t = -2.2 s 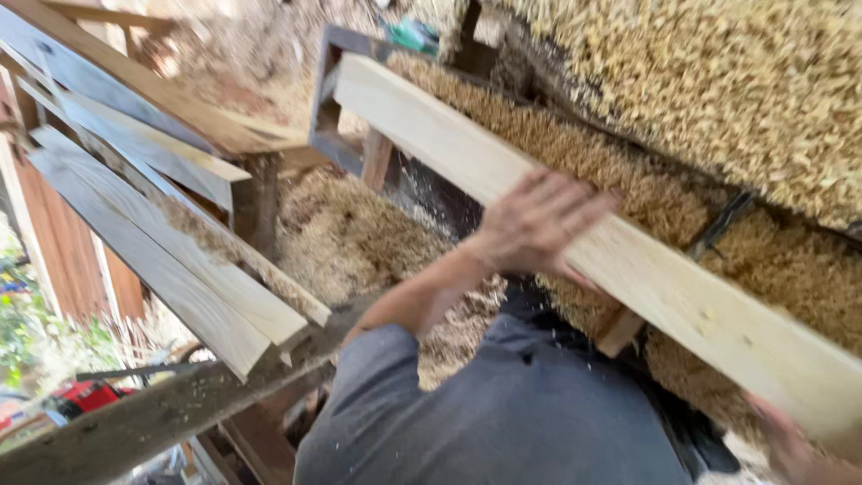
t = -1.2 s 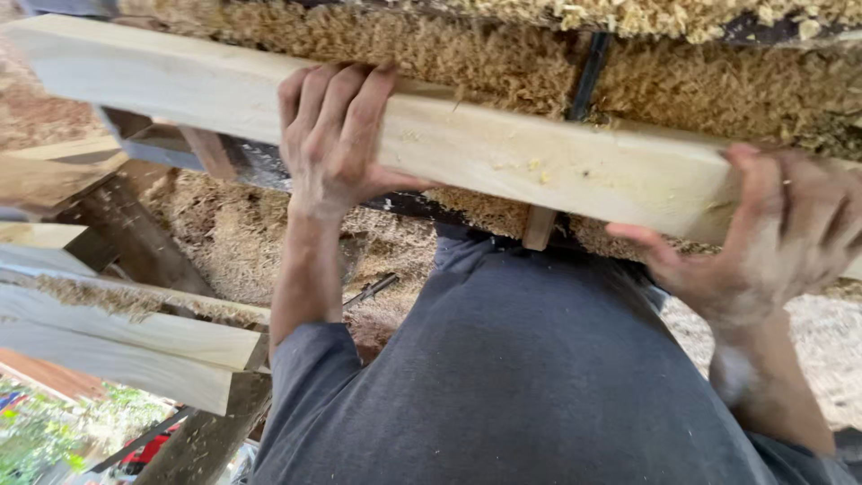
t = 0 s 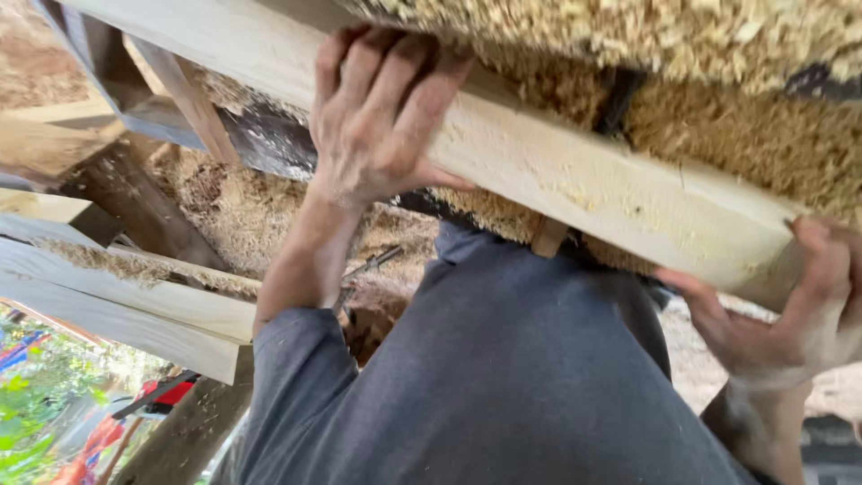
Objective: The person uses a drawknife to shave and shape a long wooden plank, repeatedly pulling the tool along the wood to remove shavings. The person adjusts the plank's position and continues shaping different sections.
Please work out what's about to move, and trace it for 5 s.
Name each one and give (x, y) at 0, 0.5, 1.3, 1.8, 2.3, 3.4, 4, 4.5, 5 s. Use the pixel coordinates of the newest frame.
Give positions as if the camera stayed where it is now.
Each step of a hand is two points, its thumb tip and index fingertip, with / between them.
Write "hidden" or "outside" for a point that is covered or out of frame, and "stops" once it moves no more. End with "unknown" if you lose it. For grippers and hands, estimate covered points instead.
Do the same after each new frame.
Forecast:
long pale wooden plank with mortise slot: (451, 135) (434, 143) (399, 145) (454, 148) (433, 148) (406, 165) (482, 104) (614, 230) (540, 254)
left hand: (481, 175)/(458, 42) (579, 213)/(539, 100) (462, 205)/(422, 116) (564, 203)/(538, 86) (521, 154)/(527, 113) (417, 173)/(342, 153) (610, 310)/(595, 266) (602, 268)/(610, 214) (541, 237)/(565, 221)
right hand: (669, 272)/(792, 228) (730, 318)/(818, 245) (666, 249)/(812, 184) (742, 307)/(828, 234) (756, 332)/(839, 266) (704, 263)/(763, 221) (767, 200)/(807, 166) unknown

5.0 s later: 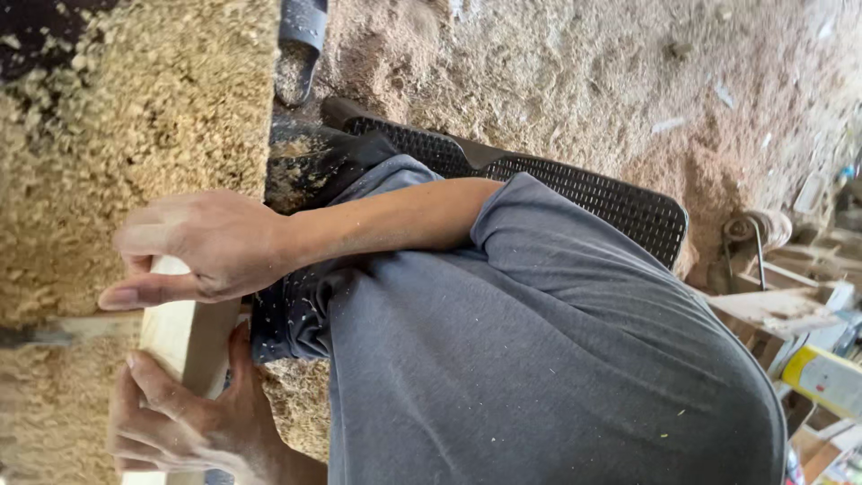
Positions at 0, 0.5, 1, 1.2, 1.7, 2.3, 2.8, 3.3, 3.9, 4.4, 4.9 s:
long pale wooden plank with mortise slot: (175, 377) outside outside outside outside outside outside outside outside stops
left hand: (236, 333)/(141, 358) (258, 329)/(162, 378) (204, 369)/(123, 383) (191, 385)/(117, 400) (168, 397)/(118, 407) (164, 395)/(113, 404) (144, 395)/(80, 410) (177, 380)/(107, 396) (167, 386)/(104, 404) (150, 394)/(96, 407) (148, 388)/(69, 417)
right hand: (129, 309)/(163, 279) (174, 270)/(158, 264) (133, 265)/(145, 260) (114, 245)/(113, 247) (109, 252)/(119, 254) (86, 250)/(101, 251) (103, 190)/(110, 204) (126, 234)/(127, 232) (82, 256)/(104, 246) (73, 237)/(94, 237) (64, 227)/(72, 224)

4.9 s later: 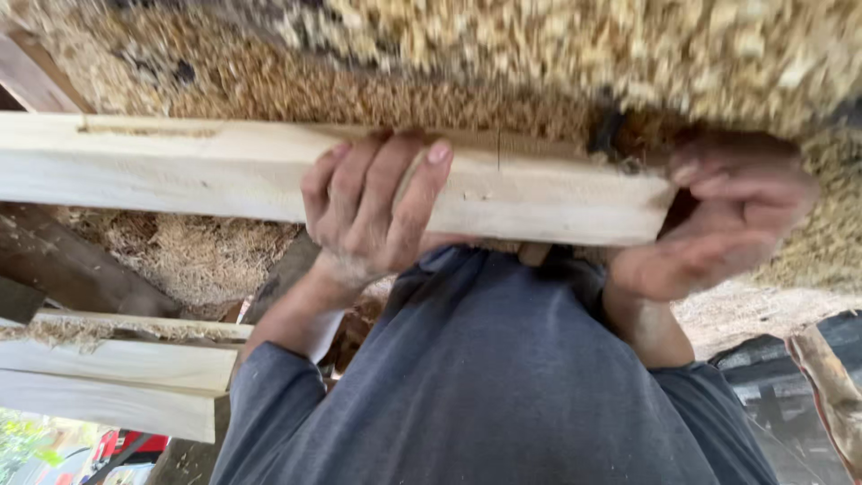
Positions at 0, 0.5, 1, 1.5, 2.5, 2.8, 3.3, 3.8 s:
long pale wooden plank with mortise slot: (303, 175) (314, 188) (316, 181) (315, 171) (323, 186) (324, 178) (323, 194) (330, 191)
left hand: (480, 229)/(441, 151) (480, 243)/(461, 171) (451, 210)/(456, 177) (482, 229)/(452, 153) (464, 213)/(476, 182) (470, 206)/(476, 166) (500, 259)/(487, 189) (477, 222)/(483, 185)
right hand: (748, 243)/(719, 184) (730, 270)/(702, 216) (759, 282)/(715, 220) (751, 239)/(753, 184) (772, 284)/(732, 226) (811, 279)/(781, 201) (752, 281)/(733, 229) (781, 279)/(746, 229)

